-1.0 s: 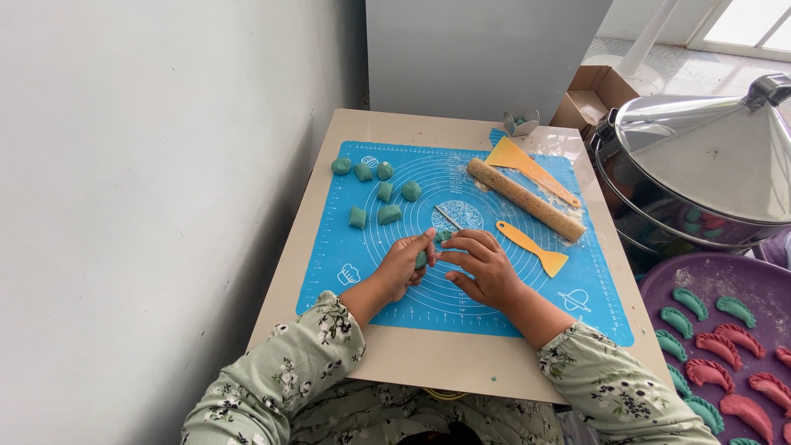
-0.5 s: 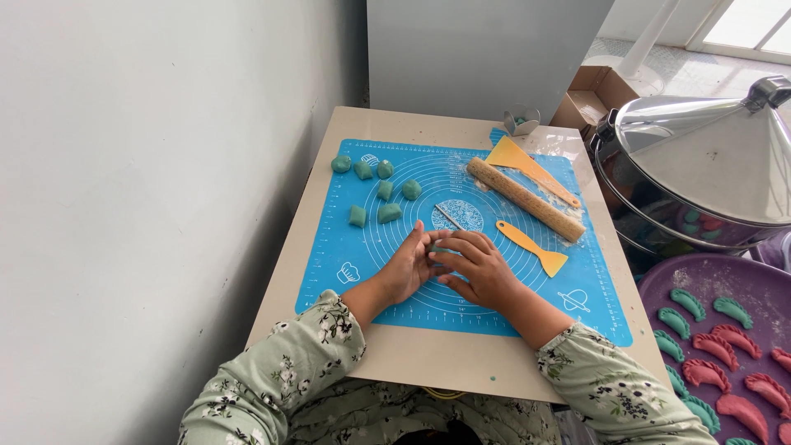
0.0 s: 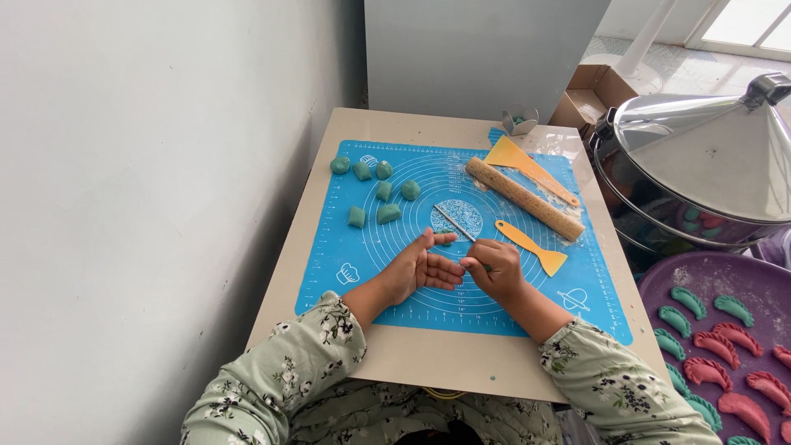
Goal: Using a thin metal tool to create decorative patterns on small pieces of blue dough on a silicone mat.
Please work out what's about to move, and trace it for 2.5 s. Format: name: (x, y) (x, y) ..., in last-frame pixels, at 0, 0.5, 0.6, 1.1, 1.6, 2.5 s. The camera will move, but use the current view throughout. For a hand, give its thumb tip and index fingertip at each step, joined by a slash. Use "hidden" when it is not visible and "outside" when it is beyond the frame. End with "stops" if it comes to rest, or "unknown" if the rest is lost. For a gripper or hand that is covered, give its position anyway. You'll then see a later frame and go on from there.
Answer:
blue-green dough piece: (486, 267) (471, 262) (469, 261) (452, 243) stops
left hand: (426, 228)/(456, 236) (452, 242)/(467, 251) (464, 234)/(476, 254) (461, 240)/(462, 250) (461, 239)/(469, 245) (458, 242)/(461, 230)
right hand: (460, 255)/(469, 271) (443, 277)/(460, 276) (444, 276)/(454, 255) (448, 280)/(450, 222) (442, 262)/(452, 220) (460, 241)/(458, 218)

